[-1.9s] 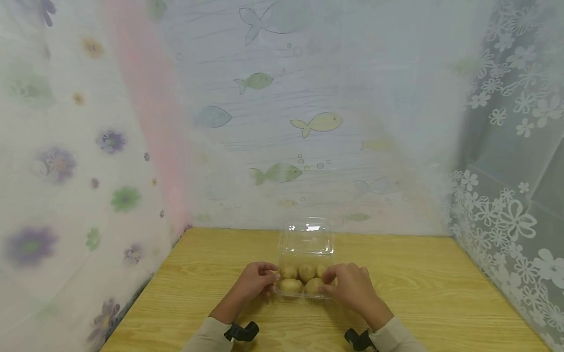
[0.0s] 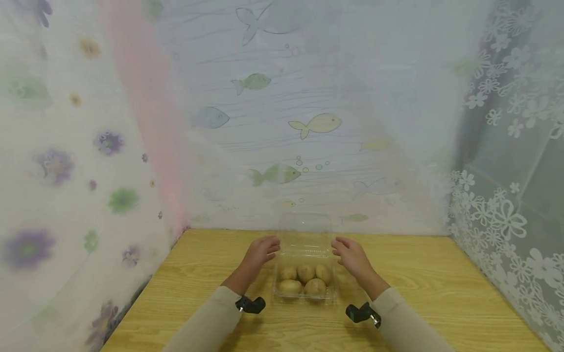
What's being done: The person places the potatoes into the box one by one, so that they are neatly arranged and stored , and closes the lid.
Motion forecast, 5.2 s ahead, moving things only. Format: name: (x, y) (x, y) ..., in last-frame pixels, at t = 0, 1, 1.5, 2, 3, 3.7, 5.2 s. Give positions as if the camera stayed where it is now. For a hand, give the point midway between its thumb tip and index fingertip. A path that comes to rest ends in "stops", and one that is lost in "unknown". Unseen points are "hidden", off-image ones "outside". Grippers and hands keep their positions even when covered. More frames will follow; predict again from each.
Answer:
clear plastic hinged box lid: (306, 235) (305, 242) (305, 250) (305, 261) (304, 271) stops
left hand: (275, 237) (271, 240) (268, 245) (269, 253) (272, 271) (271, 276) (274, 296)
right hand: (331, 238) (335, 244) (337, 248) (335, 257) (333, 271) (333, 279) (331, 299)

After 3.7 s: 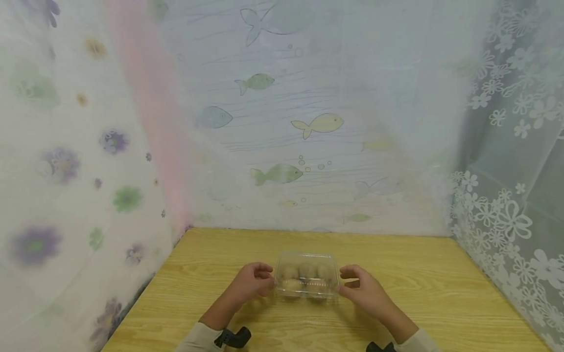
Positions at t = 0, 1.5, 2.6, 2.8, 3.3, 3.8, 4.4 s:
left hand: (273, 275) (276, 295) stops
right hand: (334, 279) (333, 298) stops

